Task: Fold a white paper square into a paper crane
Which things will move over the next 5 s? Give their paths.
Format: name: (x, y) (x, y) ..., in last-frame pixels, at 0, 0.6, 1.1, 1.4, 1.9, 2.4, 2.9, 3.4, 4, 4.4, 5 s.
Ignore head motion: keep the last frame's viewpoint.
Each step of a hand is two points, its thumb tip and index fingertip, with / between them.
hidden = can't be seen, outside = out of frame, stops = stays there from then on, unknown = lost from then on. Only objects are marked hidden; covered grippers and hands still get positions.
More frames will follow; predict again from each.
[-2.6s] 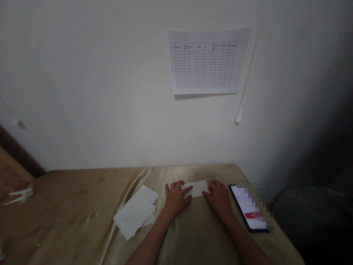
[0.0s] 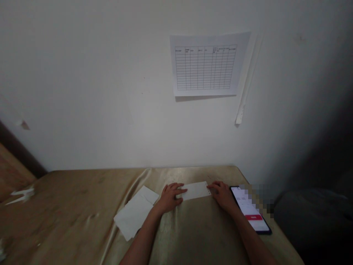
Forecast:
left hand: (181, 202)/(187, 191) (194, 198)/(188, 190) (192, 198)/(187, 188) (187, 199)/(187, 189) (180, 202)/(186, 189) (180, 201)/(187, 190) (184, 199)/(187, 190) (186, 201)/(190, 191) (186, 197)/(189, 193) (188, 203)/(189, 195) (190, 206)/(190, 193)
right hand: (215, 193)/(209, 187) (200, 196)/(207, 187) (204, 196)/(207, 187) (208, 196)/(208, 186) (213, 194)/(209, 188) (214, 193)/(209, 188) (208, 199)/(205, 189) (204, 203)/(201, 192) (204, 197)/(201, 195) (199, 201)/(197, 201) (204, 196)/(202, 196)

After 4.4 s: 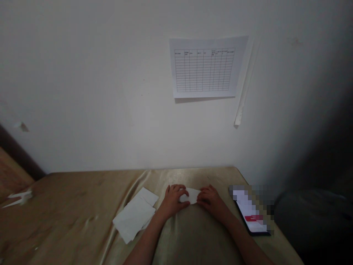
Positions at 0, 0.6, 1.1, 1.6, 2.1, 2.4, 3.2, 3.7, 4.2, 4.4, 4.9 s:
left hand: (188, 205)/(189, 197) (190, 208)/(190, 195) (191, 210)/(192, 195) (193, 207)/(191, 196) (193, 207)/(191, 197) (193, 208)/(191, 196) (195, 207)/(192, 196) (196, 208)/(196, 194) stops
right hand: (199, 203)/(197, 202) (203, 198)/(202, 198) (202, 194)/(203, 195) (202, 192)/(202, 194) (202, 191)/(203, 193) (202, 192)/(203, 193) (202, 191)/(203, 191) (202, 191)/(203, 189) (208, 189)/(208, 191) stops

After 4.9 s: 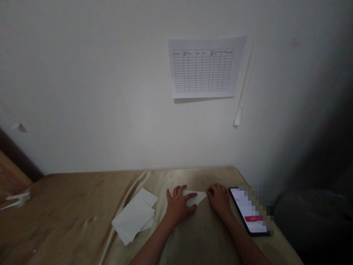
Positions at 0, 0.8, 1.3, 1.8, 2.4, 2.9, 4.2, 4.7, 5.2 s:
right hand: (209, 192)/(208, 191) (205, 197)/(206, 192) (200, 202)/(203, 192) (197, 206)/(203, 192) (204, 199)/(206, 190) (210, 194)/(207, 189) (211, 191)/(207, 191) (208, 194)/(207, 190) (201, 203)/(203, 191)

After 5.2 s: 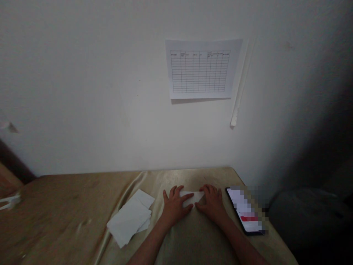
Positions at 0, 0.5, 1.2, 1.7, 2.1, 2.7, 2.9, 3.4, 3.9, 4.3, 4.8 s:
folded white paper: (191, 199) (191, 199) (192, 199) (192, 199) (192, 199) (190, 196) (189, 195) (189, 192) (189, 197) stops
left hand: (193, 207)/(192, 195) (192, 206)/(192, 195) (194, 209)/(192, 195) (193, 209)/(192, 195) (194, 212)/(192, 195) (191, 207)/(191, 195) (190, 202)/(190, 194) (182, 191)/(181, 191) (181, 197)/(178, 195) (183, 199)/(192, 192) (191, 204)/(192, 193)
right hand: (198, 203)/(200, 191) (195, 208)/(199, 192) (205, 195)/(204, 191) (207, 191)/(206, 190) (208, 190)/(206, 190) (201, 199)/(197, 192) (199, 199)/(196, 193) (202, 191)/(200, 191) (203, 194)/(199, 194) stops

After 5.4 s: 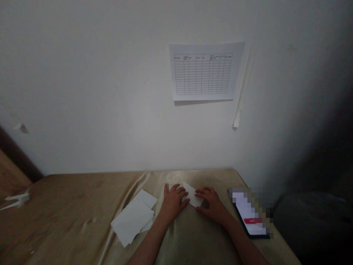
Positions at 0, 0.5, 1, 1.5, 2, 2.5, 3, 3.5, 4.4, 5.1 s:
left hand: (189, 200)/(190, 195) (185, 199)/(188, 194) (187, 200)/(190, 196) (191, 207)/(191, 199) (191, 210)/(190, 199) (192, 207)/(190, 199) (192, 210)/(190, 200) (192, 211)/(190, 199) (192, 208)/(191, 201) (193, 207)/(190, 200)
right hand: (198, 210)/(195, 196) (201, 201)/(198, 194) (205, 197)/(200, 195) (204, 196)/(200, 195) (202, 194)/(201, 195) stops

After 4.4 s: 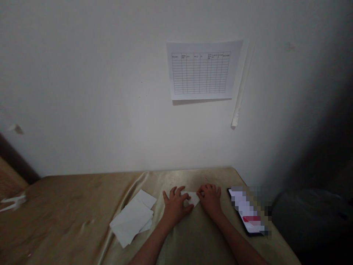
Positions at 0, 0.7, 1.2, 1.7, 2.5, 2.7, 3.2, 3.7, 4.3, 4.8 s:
right hand: (200, 192)/(200, 193) (200, 192)/(199, 192) (199, 192)/(200, 192) (199, 192)/(199, 193) (199, 191)/(200, 192) (199, 191)/(199, 191) (200, 197)/(200, 190) (199, 202)/(201, 189) (208, 193)/(206, 185) (211, 191)/(208, 186)

